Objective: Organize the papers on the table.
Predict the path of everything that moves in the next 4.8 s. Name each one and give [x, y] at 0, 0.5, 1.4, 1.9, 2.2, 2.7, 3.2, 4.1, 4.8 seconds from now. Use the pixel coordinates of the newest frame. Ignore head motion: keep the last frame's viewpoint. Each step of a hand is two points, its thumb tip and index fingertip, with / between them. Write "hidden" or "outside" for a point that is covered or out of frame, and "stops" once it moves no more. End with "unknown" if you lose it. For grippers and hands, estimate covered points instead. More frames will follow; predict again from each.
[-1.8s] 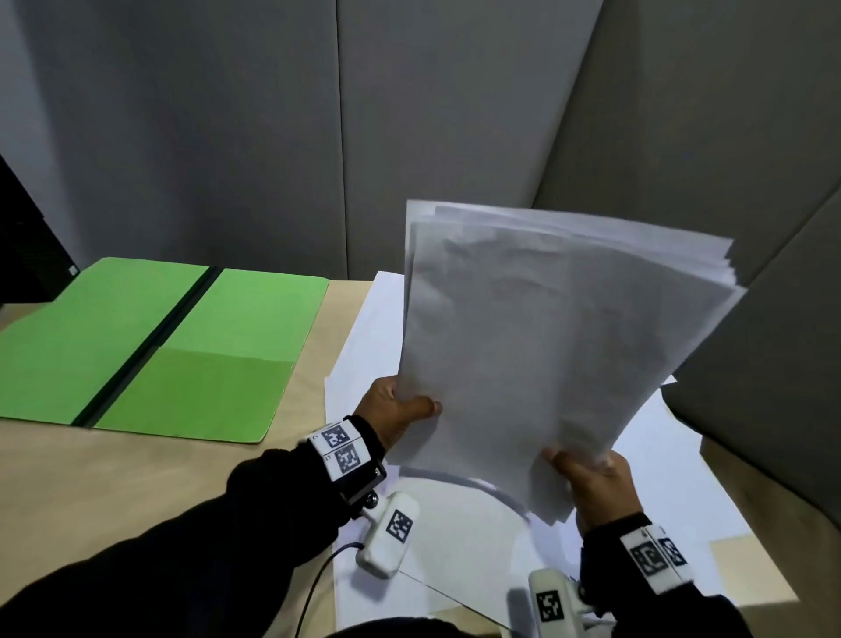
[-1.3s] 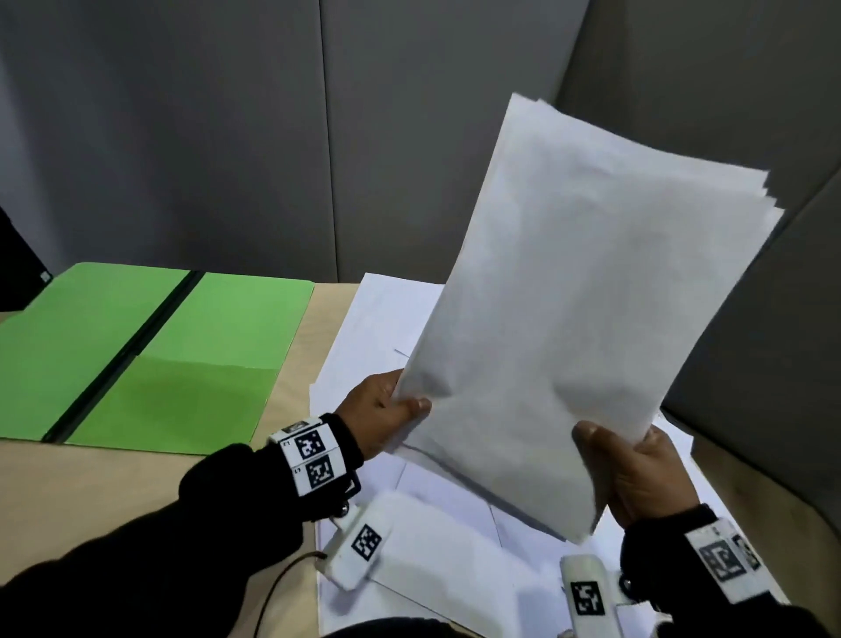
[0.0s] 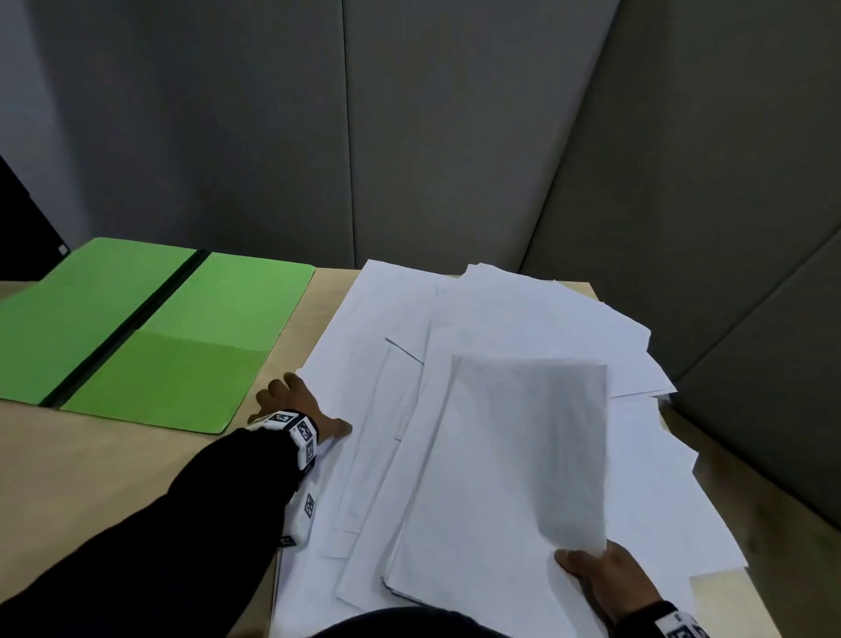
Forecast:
stack of white paper: [513, 487] [504, 495] [500, 505] [498, 512] [534, 517] [523, 508] [520, 505] [512, 487] [492, 497]
few white paper sheets: [328, 493] [328, 493] [322, 444] [261, 408] [393, 476] [513, 501] [522, 501] hidden hidden
few white paper sheets: [374, 322] [374, 322] [374, 322] [374, 322] [374, 322] [374, 322] [374, 322] [376, 309] [326, 253]
left hand: [349, 425]/[286, 377] [347, 423]/[290, 375] [295, 452]/[287, 442] [177, 451]/[174, 439] [305, 469]/[303, 449] [427, 455]/[405, 419] [442, 474]/[427, 415] [357, 360]/[331, 326] [282, 295]/[274, 294]
right hand: [560, 556]/[558, 544] [556, 562]/[546, 548] [554, 567]/[548, 553] [555, 572]/[547, 556] [550, 549]/[552, 549] [544, 539]/[539, 524] [555, 546]/[554, 544] [552, 550]/[559, 547] [527, 561]/[523, 540]

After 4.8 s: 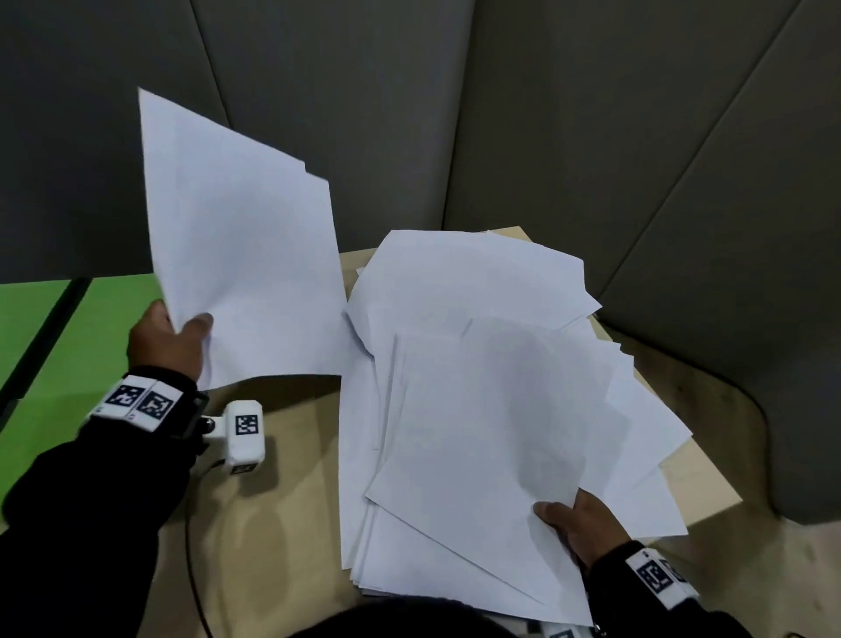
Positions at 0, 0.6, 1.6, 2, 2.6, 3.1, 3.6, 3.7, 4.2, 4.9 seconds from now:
stack of white paper: [486, 460] [530, 473] [490, 455] [561, 445] [551, 454] [544, 451] [514, 451] [509, 453] [537, 460] [514, 449]
few white paper sheets: [250, 257] [457, 501] [563, 561] hidden hidden hidden hidden hidden hidden hidden
creased white paper sheets: hidden hidden [384, 413] [384, 413] [425, 359] [433, 343] [293, 333] [258, 317] [371, 405] [518, 440]
left hand: [205, 315]/[194, 316] [349, 445]/[341, 425] [407, 462]/[386, 445] [378, 377]/[350, 347] [413, 349]/[373, 327] [389, 362]/[380, 356] [242, 312]/[234, 326] [220, 310]/[203, 319] [283, 321]/[284, 325] [443, 385]/[429, 380]
right hand: [534, 509]/[523, 489] [534, 504]/[531, 501] [528, 503]/[532, 496] [591, 506]/[597, 499] [588, 514]/[596, 502] [584, 509]/[587, 494] [558, 503]/[557, 486] [548, 504]/[549, 486] [549, 508]/[542, 497] [544, 498]/[541, 483]

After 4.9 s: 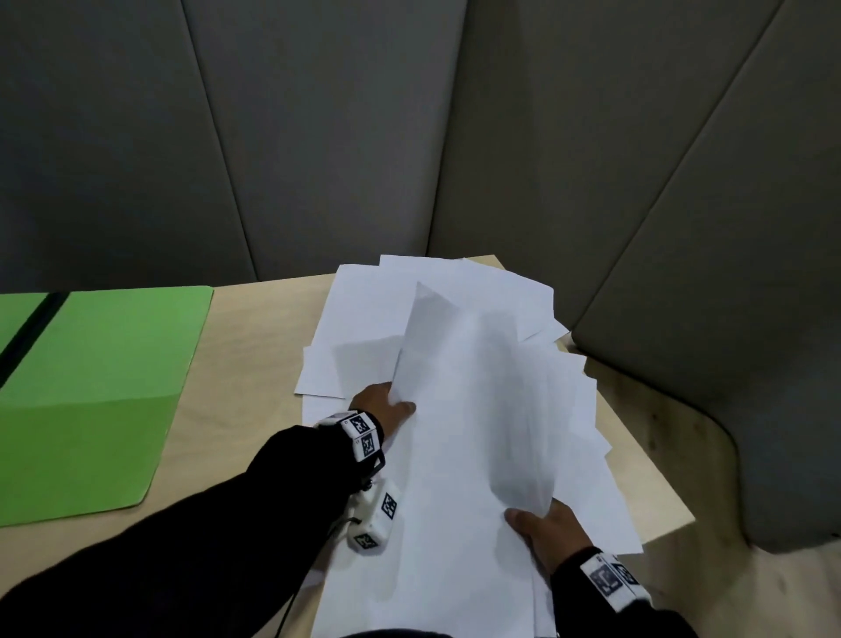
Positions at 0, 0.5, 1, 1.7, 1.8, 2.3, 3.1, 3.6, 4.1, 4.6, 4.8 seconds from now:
stack of white paper: [480, 467] [476, 380] [503, 382] [499, 380] [511, 374] [499, 351] [511, 436] [502, 445] [499, 445] [498, 446] [492, 449]
few white paper sheets: [355, 329] [355, 329] [355, 329] [355, 329] [355, 329] [355, 329] [355, 329] [355, 329] [382, 335] [355, 329] [301, 311]
left hand: [413, 403]/[400, 398] [393, 346]/[394, 332] [409, 368]/[393, 299] [412, 364]/[412, 314] [422, 363]/[422, 334] [421, 416]/[416, 404] [345, 377]/[306, 358] [342, 378]/[306, 349] [344, 362]/[311, 358] [291, 350]/[281, 347] [240, 336]/[232, 334]
right hand: [507, 516]/[504, 501] [524, 456]/[520, 453] [581, 425]/[595, 385] [563, 402]/[585, 382] [556, 404]/[561, 390] [499, 465]/[508, 460] [542, 507]/[544, 504] [535, 507]/[539, 500] stops

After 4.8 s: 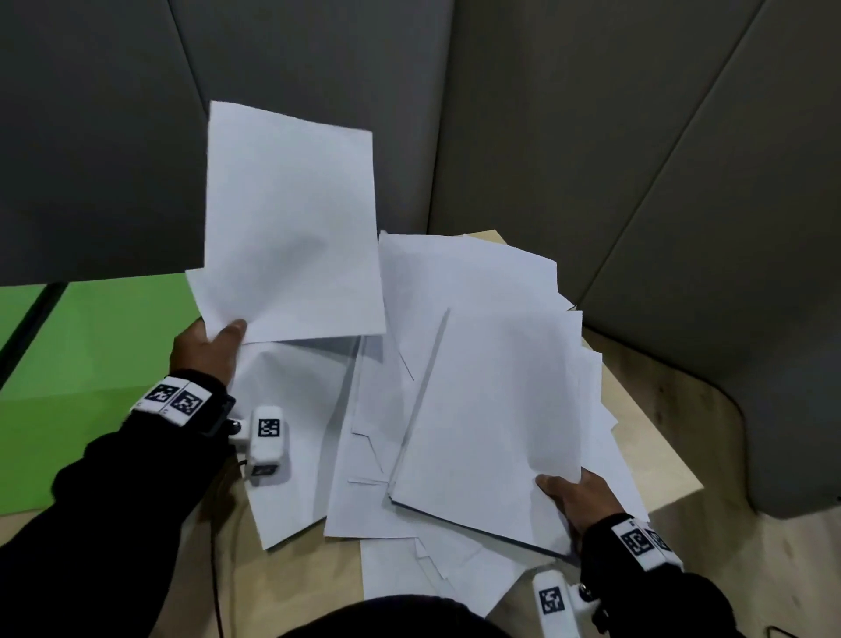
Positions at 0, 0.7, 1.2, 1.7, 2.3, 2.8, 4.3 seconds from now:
stack of white paper: [497, 424] [505, 451] [545, 435] [525, 438] [484, 443] stops
few white paper sheets: [292, 283] [411, 307] [474, 369] [502, 376] [478, 433] hidden hidden
few white paper sheets: hidden hidden hidden hidden [370, 391] [370, 391] [394, 349]
left hand: [238, 319]/[230, 317] [340, 287]/[355, 271] [399, 334]/[401, 329] [404, 350]/[397, 350] [400, 483]/[391, 496] [380, 371]/[336, 350] [359, 345]/[350, 359]
right hand: [540, 479]/[541, 471] [533, 483]/[532, 473] [549, 446]/[544, 461] [534, 472]/[538, 466] [536, 459]/[536, 462] [533, 475]/[537, 470] [530, 475]/[535, 470]

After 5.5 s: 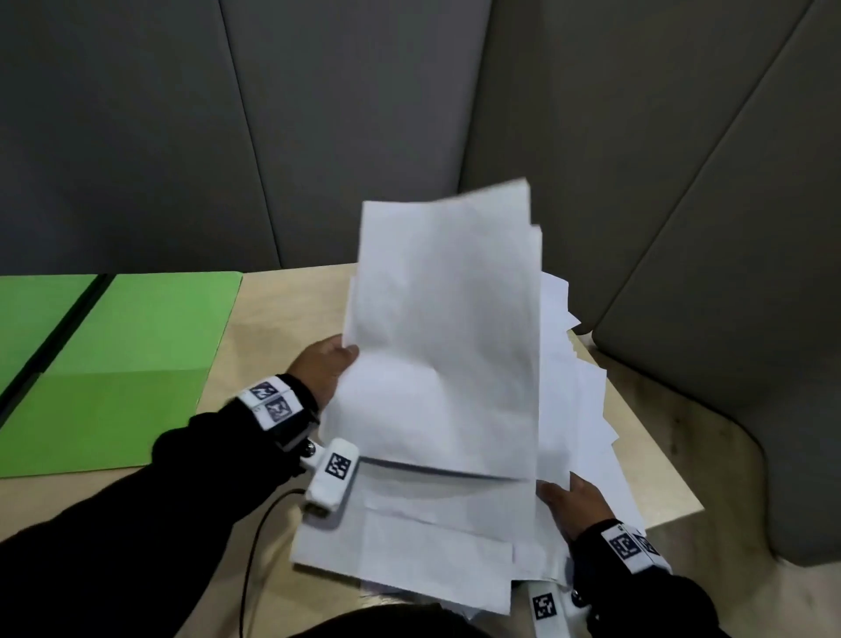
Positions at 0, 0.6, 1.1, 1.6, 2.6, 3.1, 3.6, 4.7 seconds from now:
stack of white paper: [549, 441] [499, 439] [484, 436] [483, 427] [487, 426] [493, 452] [477, 451] [473, 455]
few white paper sheets: [440, 375] [491, 424] hidden hidden hidden hidden hidden hidden
fanned white paper sheets: hidden [392, 313] [392, 313] [392, 313] [417, 271] [412, 303] [457, 431] [454, 449]
left hand: [352, 346]/[365, 343] [417, 389]/[421, 369] [403, 347]/[380, 322] [409, 330]/[383, 292] [368, 267]/[360, 270] [328, 325]/[330, 329] [388, 446]/[381, 432] [336, 460]/[390, 404]
right hand: [530, 486]/[532, 480] [529, 477]/[531, 471] [532, 482]/[536, 474] [534, 485]/[538, 475] [532, 480]/[536, 477] [538, 478]/[539, 473] [562, 452]/[550, 470] [534, 459]/[538, 478]

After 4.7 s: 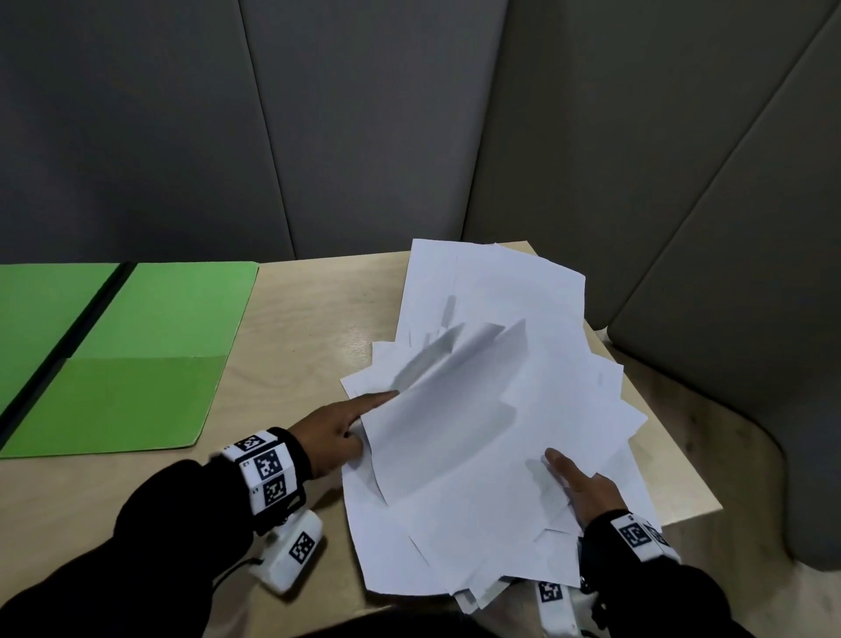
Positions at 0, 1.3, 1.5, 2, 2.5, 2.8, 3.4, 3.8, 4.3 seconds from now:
stack of white paper: [486, 447] [493, 459] [498, 455] [538, 327] [575, 298] [609, 296] [553, 349] [558, 342] [565, 349]
fanned white paper sheets: [467, 441] [481, 464] [487, 467] hidden hidden hidden hidden hidden hidden
left hand: [350, 449]/[404, 395] [426, 393]/[444, 373] [417, 392]/[421, 365] [427, 360]/[432, 320] [478, 352]/[461, 303] [502, 324]/[475, 239] [469, 337]/[463, 314] [473, 335]/[474, 315] [495, 257]/[458, 123]
right hand: [548, 452]/[551, 472] [544, 474]/[552, 482] [551, 485]/[552, 480] [584, 432]/[586, 447] [591, 407]/[610, 393] [617, 380]/[658, 354] [608, 380]/[632, 362] [603, 375]/[619, 367] [687, 319]/outside

